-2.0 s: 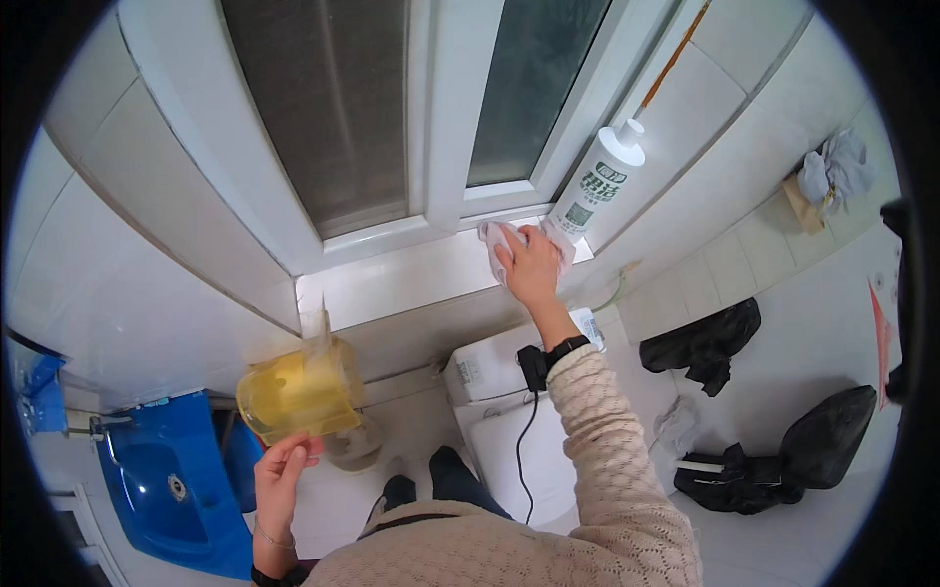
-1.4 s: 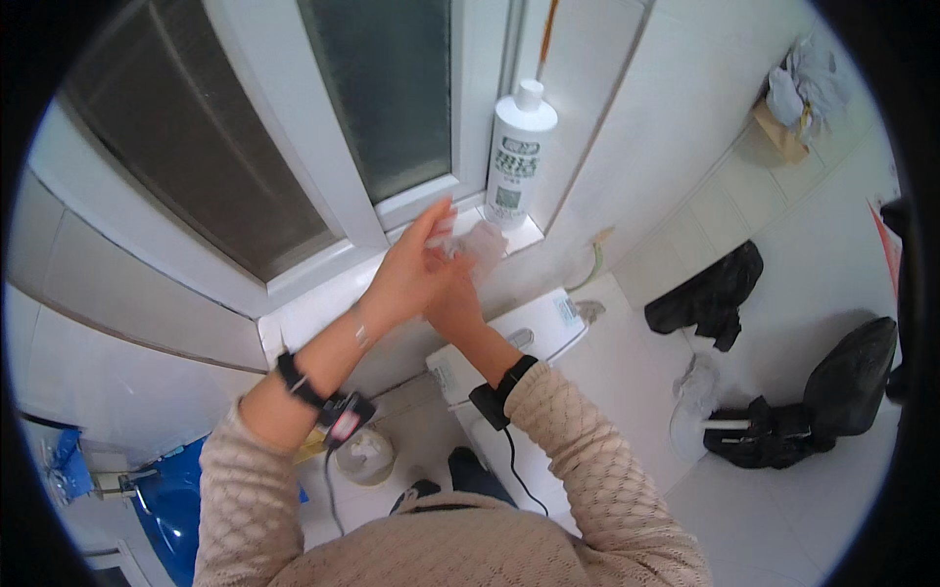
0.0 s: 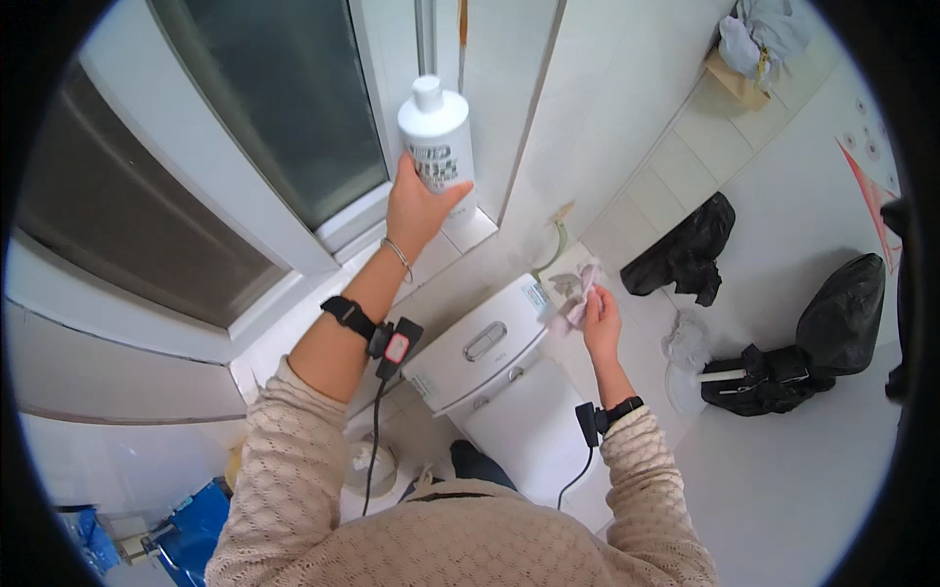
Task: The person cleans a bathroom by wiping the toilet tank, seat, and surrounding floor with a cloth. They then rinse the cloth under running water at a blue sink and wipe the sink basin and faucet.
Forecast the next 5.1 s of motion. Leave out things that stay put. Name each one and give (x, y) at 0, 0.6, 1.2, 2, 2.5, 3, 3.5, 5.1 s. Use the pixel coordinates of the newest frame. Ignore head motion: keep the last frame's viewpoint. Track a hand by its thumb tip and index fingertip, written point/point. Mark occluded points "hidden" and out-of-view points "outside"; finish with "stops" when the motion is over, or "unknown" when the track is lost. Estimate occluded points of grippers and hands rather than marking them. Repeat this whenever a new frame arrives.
pale pink cleaning cloth: (579, 299) (526, 282) (532, 301) (468, 243) (517, 264) (417, 389) (547, 302) (452, 568)
left hand: (468, 188)/(427, 156) (428, 258)/(381, 202) (348, 455)/(325, 417) (334, 488)/(320, 463) (316, 495)/(304, 473) (324, 492)/(314, 469) (334, 496)/(327, 476) unknown
right hand: (589, 298)/(590, 288) (523, 300)/(517, 286) (525, 322)/(524, 309) (465, 267)/(451, 250) (532, 263)/(533, 243) (426, 410)/(412, 409) (548, 322)/(548, 312) (465, 571)/(463, 557)

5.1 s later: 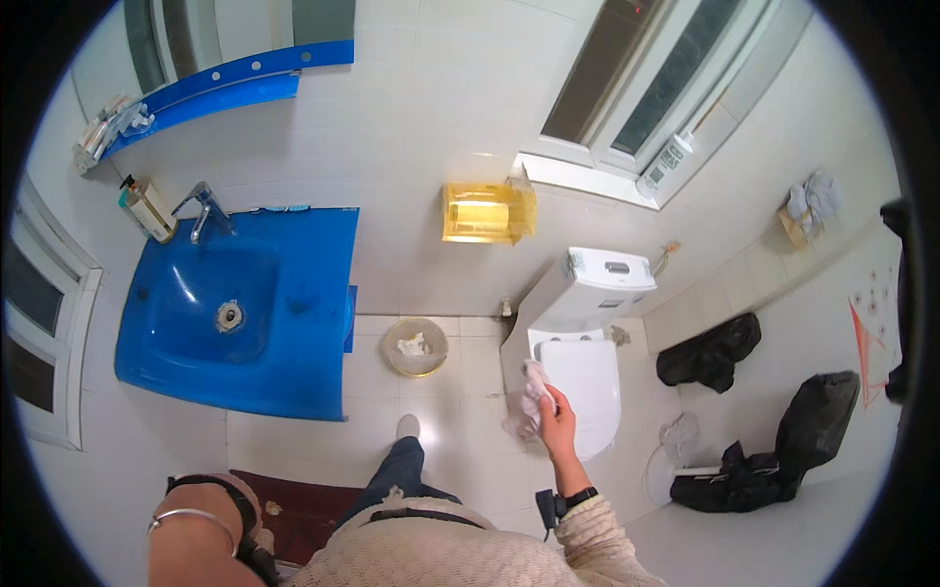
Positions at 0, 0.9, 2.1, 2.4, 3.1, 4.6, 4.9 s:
pale pink cleaning cloth: (529, 396) (453, 445) (584, 485) (612, 407) (632, 297) (558, 341) (605, 342)
right hand: (544, 400)/(546, 388) (466, 442)/(472, 429) (614, 484)/(605, 467) (639, 405)/(629, 392) (615, 298)/(629, 300) (561, 337)/(553, 341) (594, 339)/(597, 339)

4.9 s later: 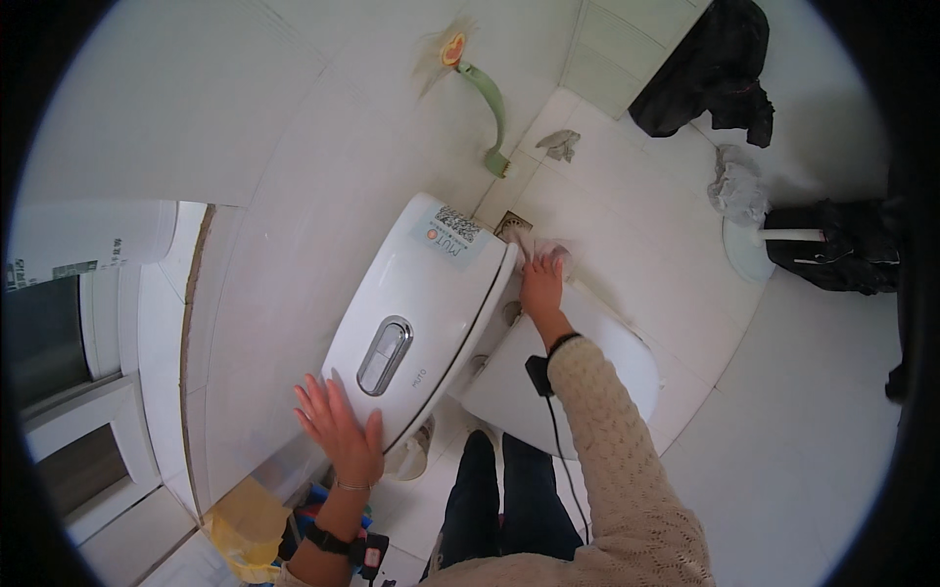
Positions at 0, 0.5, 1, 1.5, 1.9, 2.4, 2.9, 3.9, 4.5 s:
pale pink cleaning cloth: (543, 255) (560, 250) (476, 361) (481, 348) (434, 430) (517, 326) hidden hidden hidden
right hand: (525, 276)/(529, 261) (516, 283)/(523, 263) (431, 394)/(436, 380) (480, 368)/(474, 353) (437, 429)/(438, 424) (484, 353)/(484, 339) (489, 336)/(488, 323) (532, 272)/(533, 253) (480, 340)/(478, 325)

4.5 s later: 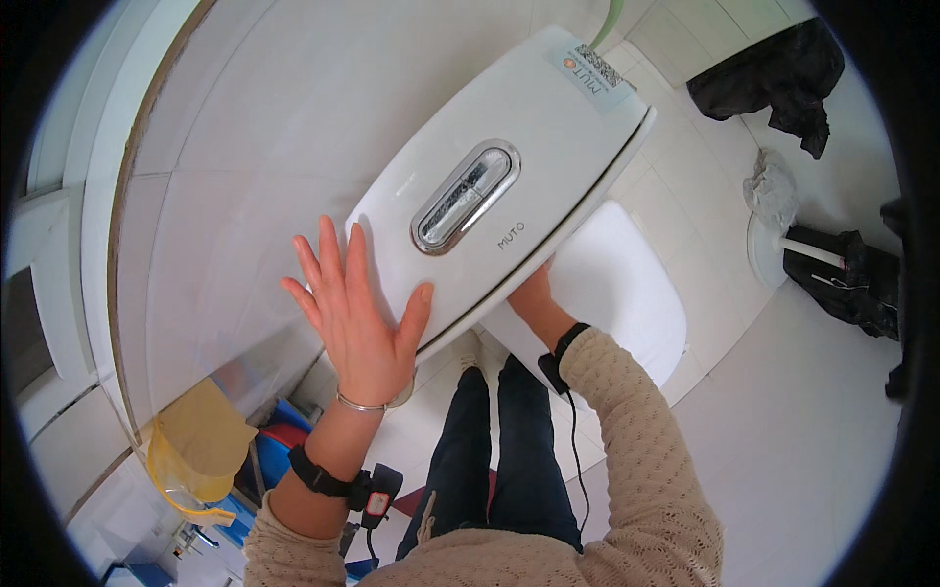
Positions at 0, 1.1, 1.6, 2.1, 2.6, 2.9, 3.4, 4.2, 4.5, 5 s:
pale pink cleaning cloth: hidden (437, 419) (557, 275) (604, 212) (626, 345) (605, 259) (608, 338) (603, 397) (637, 384) (600, 223)
left hand: (425, 285)/(358, 224) (430, 281)/(365, 222) (415, 279)/(359, 220) (389, 286)/(344, 229) (370, 287)/(338, 228) (363, 273)/(335, 217) unknown
right hand: (511, 254)/(511, 238) (433, 381)/(438, 380) (525, 306)/(526, 282) (573, 231)/(583, 207) (600, 341)/(622, 321) (585, 284)/(598, 260) (573, 341)/(599, 324) (598, 391)/(614, 399) (619, 380)/(640, 382) (567, 233)/(574, 205)

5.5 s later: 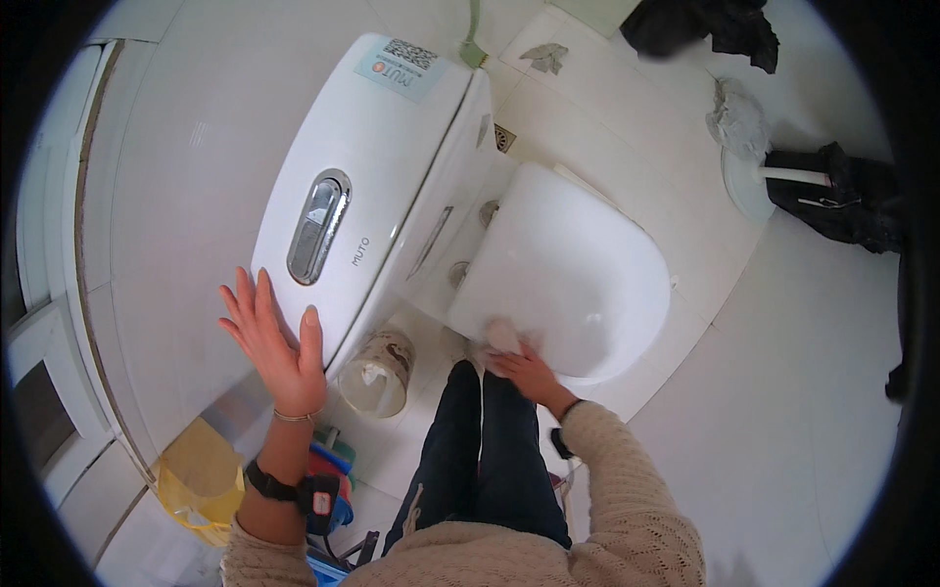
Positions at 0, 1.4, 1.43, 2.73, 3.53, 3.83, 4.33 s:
pale pink cleaning cloth: (501, 340) (625, 264) (622, 249) (509, 223) (500, 252) (514, 219) (509, 257)
left hand: (310, 314)/(262, 272) (292, 303)/(257, 263) (292, 305)/(256, 265) (314, 316)/(265, 274) unknown
right hand: (510, 376)/(495, 366) (599, 287)/(610, 263) (596, 276)/(607, 251) (471, 249)/(473, 241) (466, 279)/(471, 273) (478, 247)/(486, 242) (455, 255)/(459, 246)

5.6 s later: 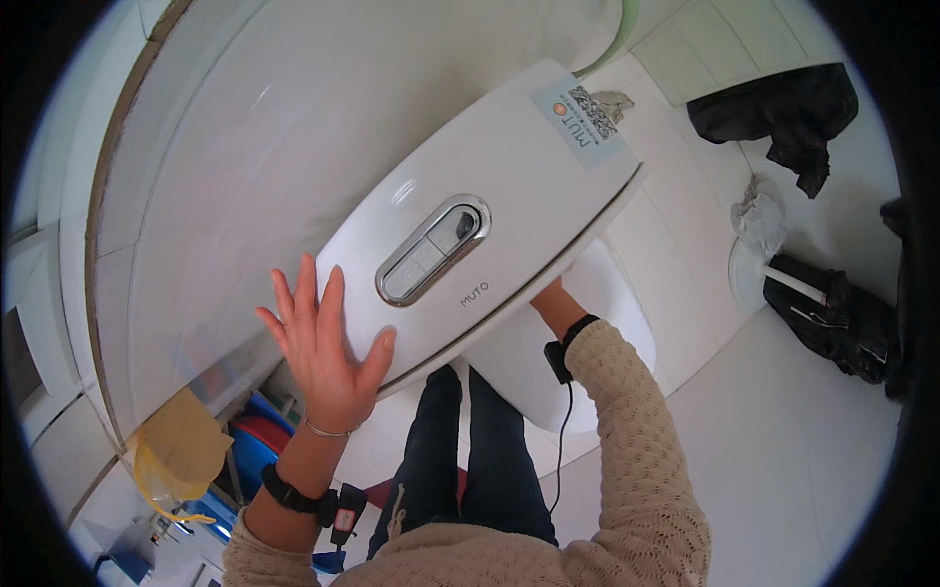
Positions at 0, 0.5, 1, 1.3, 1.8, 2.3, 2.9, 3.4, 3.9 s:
pale pink cleaning cloth: hidden hidden (600, 244) (601, 245) (596, 243) hidden hidden (615, 226) hidden
right hand: (508, 251)/(509, 232) (607, 222)/(610, 223) (548, 235)/(549, 221) (547, 228)/(548, 219) (542, 221)/(539, 209) (586, 216)/(587, 205) (550, 230)/(552, 219) (576, 213)/(577, 207) (538, 210)/(547, 199)

